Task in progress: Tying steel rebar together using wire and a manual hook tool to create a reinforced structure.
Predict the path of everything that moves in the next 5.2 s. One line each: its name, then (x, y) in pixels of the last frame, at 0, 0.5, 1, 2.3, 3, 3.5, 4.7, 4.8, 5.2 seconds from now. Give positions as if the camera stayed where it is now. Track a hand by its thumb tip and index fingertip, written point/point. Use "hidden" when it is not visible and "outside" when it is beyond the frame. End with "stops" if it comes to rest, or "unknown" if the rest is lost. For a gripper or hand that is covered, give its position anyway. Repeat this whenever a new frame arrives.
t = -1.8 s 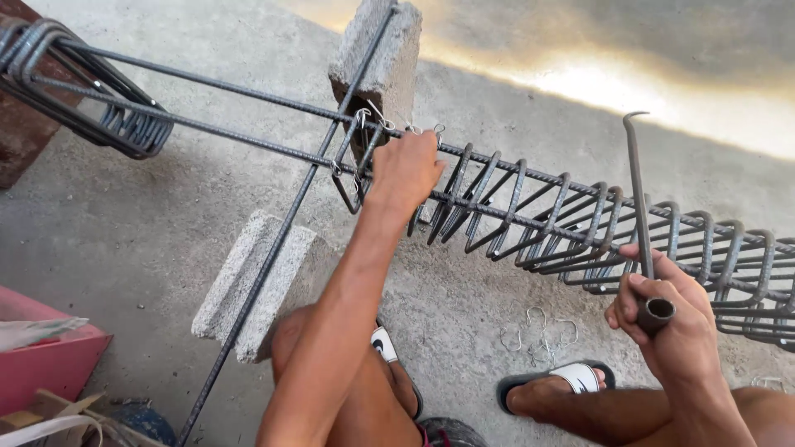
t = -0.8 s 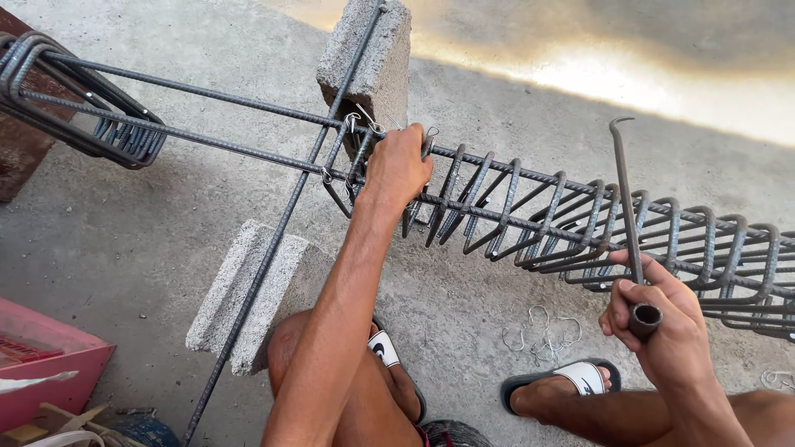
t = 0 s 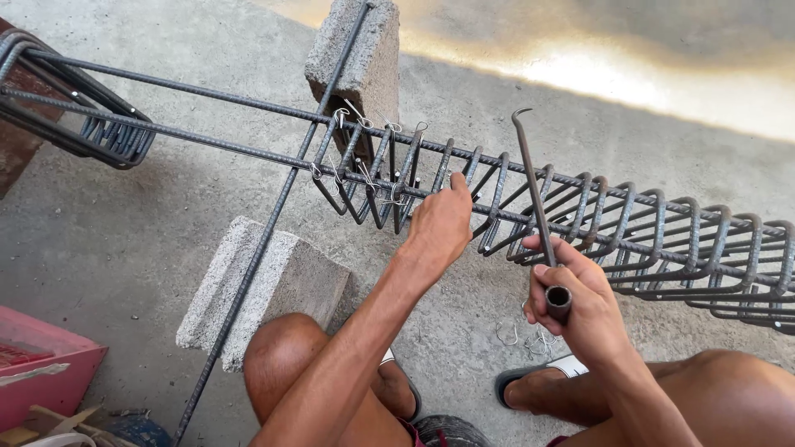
steel hook tool with T-handle: (539, 211) (647, 194) (726, 235) (632, 227) (584, 208) (575, 204) (578, 154) (584, 154) (557, 182)
short piece of silver tie wire: hidden hidden hidden hidden hidden (515, 323) (505, 204) (507, 216) (534, 218)
left hand: (457, 210)/(456, 191) (519, 279)/(504, 275) (511, 355)/(510, 349) (493, 337)/(491, 335) (504, 331)/(503, 332) (507, 331)/(508, 321) (530, 169)/(527, 174) (539, 165)/(536, 165) (554, 183)/(547, 191)
right hand: (546, 266)/(523, 244) (647, 265)/(616, 220) (734, 297)/(699, 259) (640, 289)/(613, 261) (593, 261)/(572, 244) (586, 251)/(564, 239) (577, 219)/(569, 215) (564, 218)/(560, 214) (549, 220)/(552, 241)

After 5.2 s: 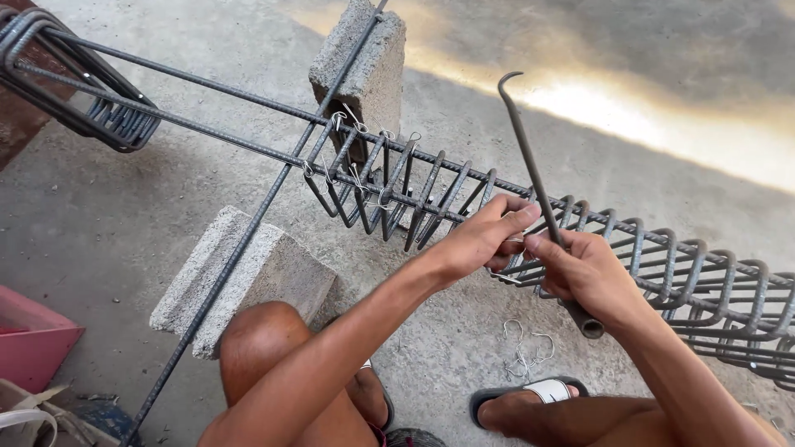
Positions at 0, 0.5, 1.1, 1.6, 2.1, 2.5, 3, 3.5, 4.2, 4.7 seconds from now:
steel hook tool with T-handle: (544, 205) (586, 185) (559, 211) (557, 216) (556, 210) (561, 209) (547, 229) (561, 214) (564, 212) (554, 214)
short piece of silver tie wire: (518, 238) (542, 219) (538, 227) (542, 243) (528, 246) (533, 245) (526, 270) (530, 251) (533, 250) (538, 251)
left hand: (539, 205)/(534, 213) (524, 221)/(522, 262) (527, 211)/(528, 252) (542, 232)/(525, 274) (522, 232)/(514, 269) (524, 234)/(522, 277) (515, 271)/(490, 297) (514, 240)/(520, 264) (524, 258)/(511, 264) (531, 258)/(516, 274)
right hand: (533, 241)/(535, 262) (569, 228)/(552, 238) (565, 221)/(561, 257) (555, 239)/(545, 269) (551, 238)/(541, 270) (556, 240)/(546, 266) (542, 267)/(539, 284) (557, 242)/(552, 274) (550, 245)/(552, 267) (549, 253)/(549, 272)

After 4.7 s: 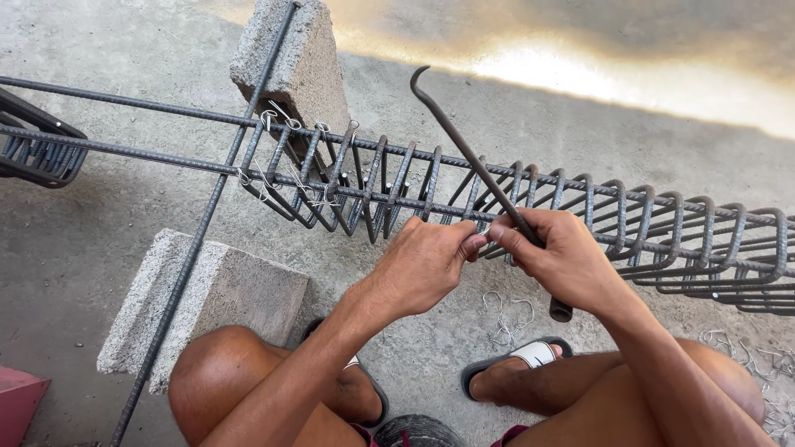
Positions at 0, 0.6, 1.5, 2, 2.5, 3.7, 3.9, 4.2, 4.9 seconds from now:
steel hook tool with T-handle: (494, 191) (474, 196) (463, 218) (454, 217) (456, 298) (464, 280) (468, 280) (470, 275) (477, 281)
short piece of silver tie wire: (484, 231) (497, 229) (482, 248) (487, 242) hidden (485, 277) stops
left hand: (477, 239)/(468, 258) (490, 234)/(475, 248) (487, 257)/(470, 258) (493, 245)/(478, 247) (459, 293)/(451, 308) (472, 271)/(455, 300) (469, 275)/(448, 303) (468, 276)/(441, 303) (465, 271)/(456, 308)
right hand: (495, 232)/(499, 250) (498, 244)/(503, 232) (496, 248)/(486, 223) (494, 249)/(485, 221) (486, 305)/(500, 296) (484, 276)/(471, 272) (484, 284)/(472, 288) (476, 278)/(493, 310) (492, 283)/(507, 292)

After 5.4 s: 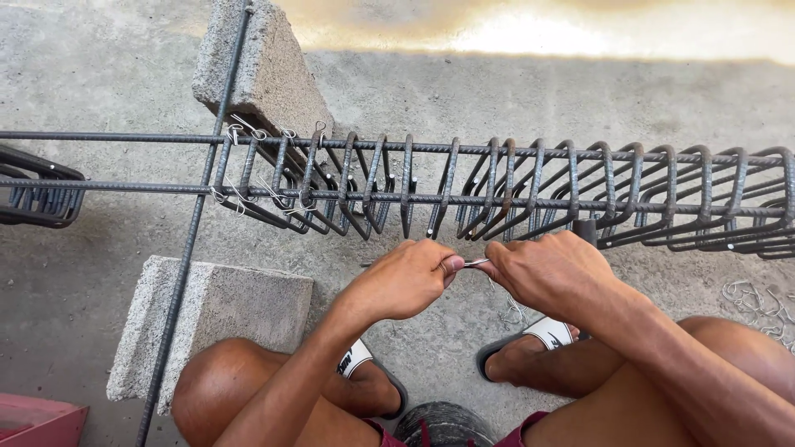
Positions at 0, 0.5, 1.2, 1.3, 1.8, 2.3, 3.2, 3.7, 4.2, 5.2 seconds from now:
steel hook tool with T-handle: (472, 266) (465, 279) (461, 275) (464, 261) (453, 274) (458, 270) (458, 295) (464, 289) (468, 285) (472, 285)
short piece of silver tie wire: (473, 263) (469, 279) (458, 262) (458, 259) (451, 261) (454, 254) (456, 241) stops
left hand: (454, 259)/(433, 297) (447, 287)/(431, 312) (430, 259)/(421, 285) (431, 257)/(424, 284) (431, 259)/(429, 274) (438, 254)/(430, 267) (451, 222)/(460, 247) (442, 200)/(461, 238) (468, 229)/(434, 267) (468, 226)/(424, 280)
right hand: (490, 261)/(520, 272) (489, 273)/(503, 276) (484, 266)/(491, 270) (483, 259)/(487, 259) (472, 268)/(492, 280) (478, 263)/(496, 270) (481, 261)/(485, 261) (479, 260)/(496, 267) (488, 249)/(500, 253) (498, 260)/(498, 251)

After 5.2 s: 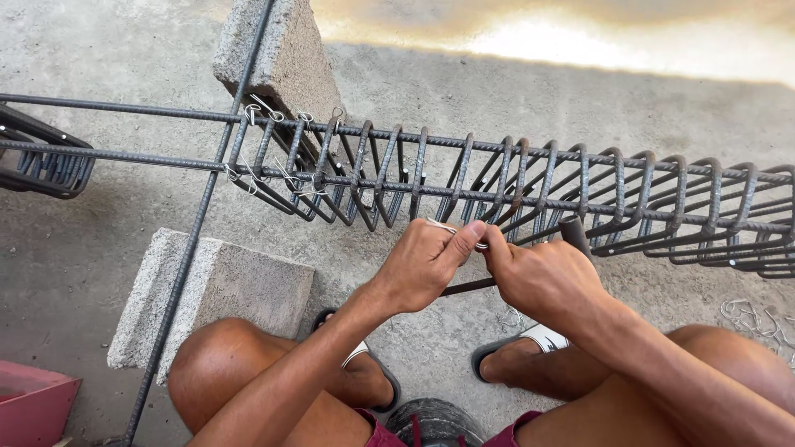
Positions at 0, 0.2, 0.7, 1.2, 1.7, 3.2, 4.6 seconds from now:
steel hook tool with T-handle: (475, 286) (473, 287) (469, 276) (474, 254) (467, 284) (460, 271) (437, 247)
short piece of silver tie wire: (465, 236) (464, 233) (456, 215) (459, 216) (456, 219) (455, 229) (439, 221)
left hand: (478, 225)/(431, 275) (472, 221)/(434, 272) (449, 189)/(457, 240) (450, 199)/(477, 220) (444, 191)/(476, 223) (457, 201)/(464, 240) (460, 216)/(445, 231)
right hand: (502, 262)/(503, 254) (497, 256)/(497, 244) (489, 239)/(501, 258) (498, 239)/(507, 232) (475, 248)/(495, 261) (481, 241)/(484, 258) (455, 224)/(485, 268)

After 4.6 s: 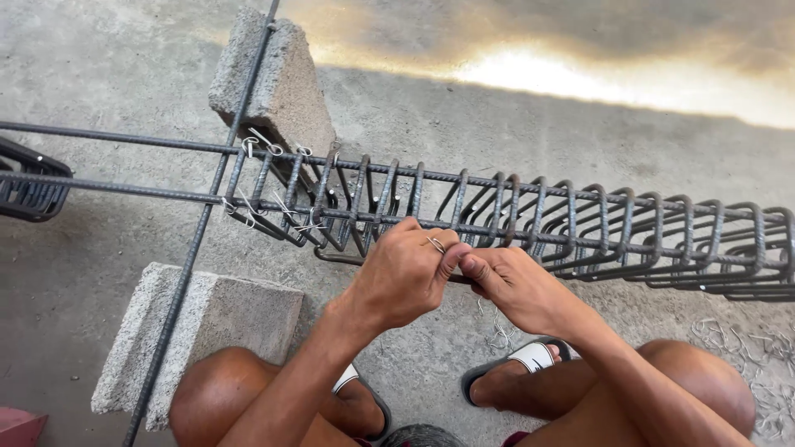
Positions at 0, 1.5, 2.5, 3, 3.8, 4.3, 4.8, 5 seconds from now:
steel hook tool with T-handle: (441, 274) (506, 175) (431, 175) (397, 152) (387, 144) (391, 143) (396, 132) (405, 121)
short piece of silver tie wire: (445, 251) (468, 226) (403, 191) (379, 183) (386, 177) hidden hidden hidden
left hand: (469, 249)/(451, 261) (440, 197)/(446, 208) (358, 151)/(357, 161) (357, 122)/(358, 126) (369, 151)/(366, 147) (361, 145)/(360, 130) (368, 130)/(366, 117) (371, 126)/(367, 117)
right hand: (460, 253)/(488, 296) (465, 237)/(481, 238) (422, 220)/(421, 209) (394, 197)/(402, 181) (388, 180)/(393, 174) (387, 176)/(391, 167) (385, 174)/(392, 159) (390, 165)/(399, 149)

